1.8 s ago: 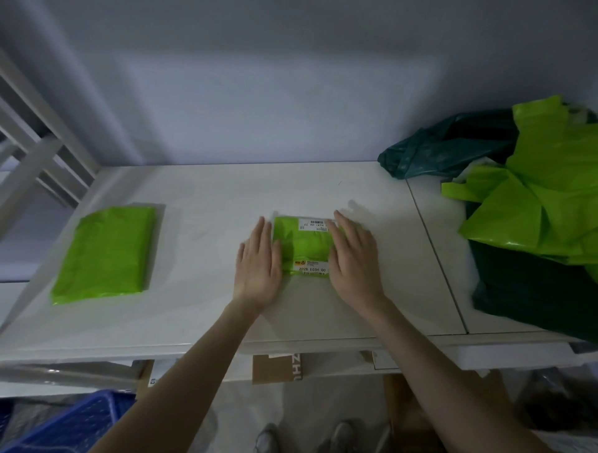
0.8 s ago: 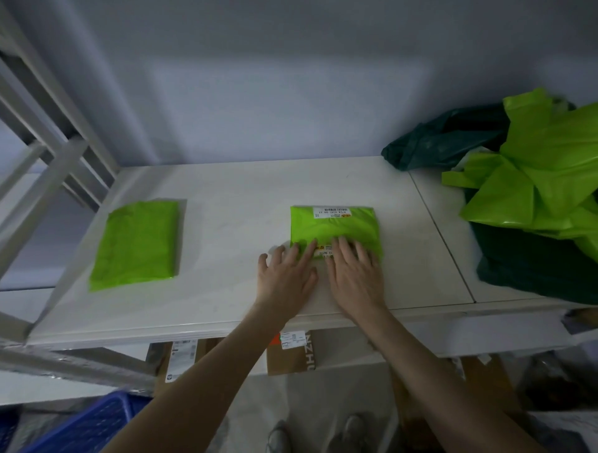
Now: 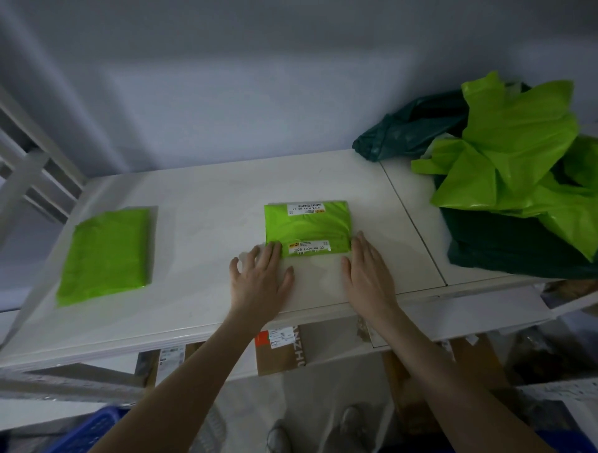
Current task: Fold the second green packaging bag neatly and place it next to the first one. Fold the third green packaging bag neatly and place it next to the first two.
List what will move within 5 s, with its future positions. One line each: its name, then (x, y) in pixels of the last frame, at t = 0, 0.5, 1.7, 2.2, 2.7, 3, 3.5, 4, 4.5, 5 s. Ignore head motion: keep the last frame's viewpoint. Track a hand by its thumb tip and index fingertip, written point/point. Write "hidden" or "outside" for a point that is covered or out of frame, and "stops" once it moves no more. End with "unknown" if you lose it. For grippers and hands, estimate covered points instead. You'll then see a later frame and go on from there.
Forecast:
lime green mailer bag with white labels: (308, 228) (306, 225) (97, 238) (100, 247) (102, 240) stops
lime green mailer bag with pale adhesive flap: (519, 131) (519, 131) (519, 131) (519, 131) (519, 131) (519, 131) (519, 131) (519, 131) (522, 139) (529, 114)
left hand: (291, 269)/(276, 254) (279, 234)/(264, 222) (80, 235)/(60, 228) (90, 236)/(92, 218) (92, 236)/(92, 217) (90, 211)/(78, 183) (251, 154)/(241, 118) (431, 134)/(424, 97) (521, 137)/(478, 125) (507, 85)/(503, 89)
right hand: (343, 257)/(353, 247) (330, 228)/(339, 240) (126, 236)/(126, 208) (110, 241)/(111, 215) (108, 239)/(110, 210) (137, 216)/(138, 185) (296, 160)/(300, 133) (498, 132)/(514, 102) (545, 137)/(555, 125) (569, 75)/(565, 97)

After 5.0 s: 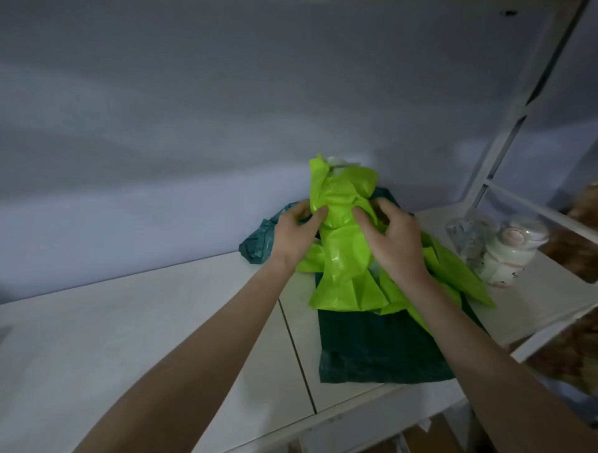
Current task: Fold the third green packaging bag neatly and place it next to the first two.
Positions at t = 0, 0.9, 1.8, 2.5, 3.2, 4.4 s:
lime green mailer bag with pale adhesive flap: (343, 234) (130, 294) (147, 323) (147, 313) (157, 283) (169, 285)
left hand: (324, 208)/(325, 209) (85, 287)/(94, 271) (155, 262)/(148, 260) (138, 239)/(133, 245) (135, 227)/(135, 220) (91, 286)/(102, 288)
right hand: (356, 205)/(364, 220) (157, 296)/(159, 302) (185, 298)/(187, 307) (199, 297)/(203, 311) (175, 278)/(182, 286) (209, 273)/(208, 290)

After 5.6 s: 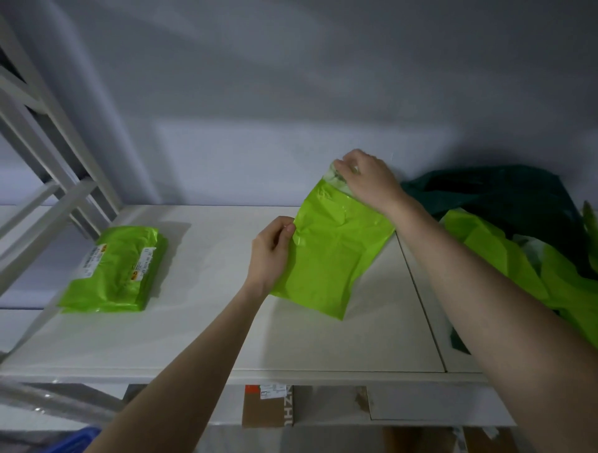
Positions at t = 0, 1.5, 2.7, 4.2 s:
lime green mailer bag with pale adhesive flap: (331, 243) (306, 274) (306, 271) (307, 281)
left hand: (291, 226)/(300, 230) (306, 277)/(309, 258) (298, 283)/(300, 278) (306, 257)/(298, 231)
right hand: (336, 160)/(342, 165) (309, 273)/(314, 253) (313, 288)/(315, 285) (308, 257)/(325, 234)

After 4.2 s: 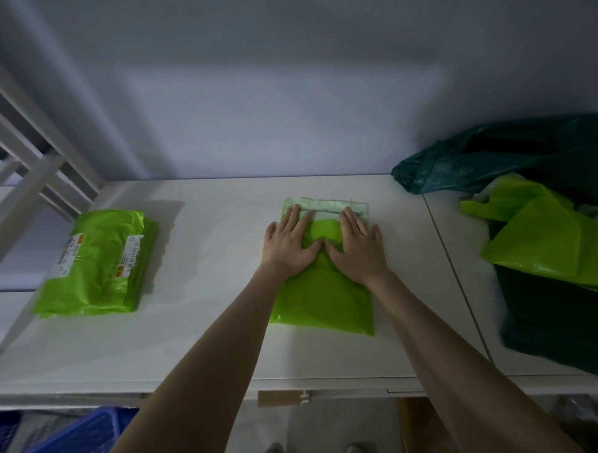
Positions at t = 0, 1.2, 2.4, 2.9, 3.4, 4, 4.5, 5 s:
lime green mailer bag with pale adhesive flap: (323, 266) (323, 259) (324, 256) (326, 273) (328, 272) (334, 270) stops
left hand: (321, 238)/(310, 207) (282, 256)/(286, 256) (286, 241)/(295, 239) (272, 238)/(284, 241) (286, 248)/(269, 242) (289, 253)/(281, 256) (288, 258)/(280, 261) (287, 261)/(282, 265)
right hand: (324, 239)/(342, 210) (347, 271)/(357, 255) (359, 247)/(358, 241) (375, 226)/(362, 243) (358, 264)/(357, 233) (365, 252)/(376, 268) (376, 254)/(384, 261) (380, 254)/(387, 258)

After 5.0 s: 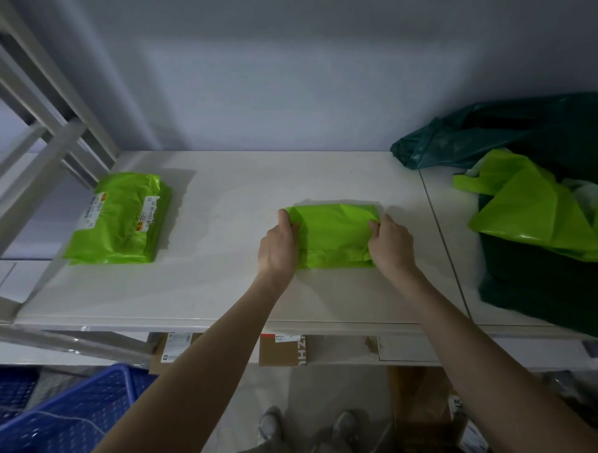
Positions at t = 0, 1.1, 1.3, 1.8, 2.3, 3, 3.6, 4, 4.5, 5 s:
left hand: (290, 222)/(286, 226) (290, 223)/(285, 225) (289, 224)/(286, 227) (284, 239)/(282, 218) (280, 246)/(293, 217) (289, 232)/(285, 223) (332, 236)/(331, 212) (325, 231)/(326, 207) (328, 226)/(316, 204) (318, 228)/(307, 205)
right hand: (375, 219)/(381, 224) (374, 221)/(377, 227) (373, 221)/(377, 224) (371, 224)/(376, 224) (370, 224)/(379, 216) (385, 216)/(388, 218) (337, 231)/(334, 213) (333, 227)/(330, 213) (340, 226)/(353, 216) (341, 225)/(354, 203)

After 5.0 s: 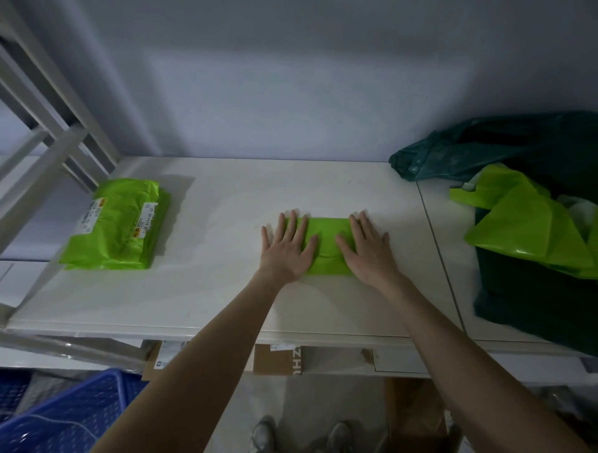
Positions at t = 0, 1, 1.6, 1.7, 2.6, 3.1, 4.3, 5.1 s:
lime green mailer bag with pale adhesive flap: (328, 246) (328, 246) (328, 246) (328, 246) (328, 246) (328, 246) (343, 252) (296, 227)
left hand: (314, 238)/(304, 215) (318, 234)/(313, 216) (272, 262)/(287, 244) (281, 270)/(289, 257) (311, 257)/(304, 229) (311, 258)/(302, 231) (347, 263)/(329, 275) (271, 216)/(275, 192)
right hand: (337, 236)/(351, 213) (320, 243)/(324, 227) (307, 260)/(306, 246) (301, 267)/(300, 253) (317, 258)/(331, 243) (335, 260)/(348, 246) (352, 241)/(381, 222) (310, 222)/(325, 203)

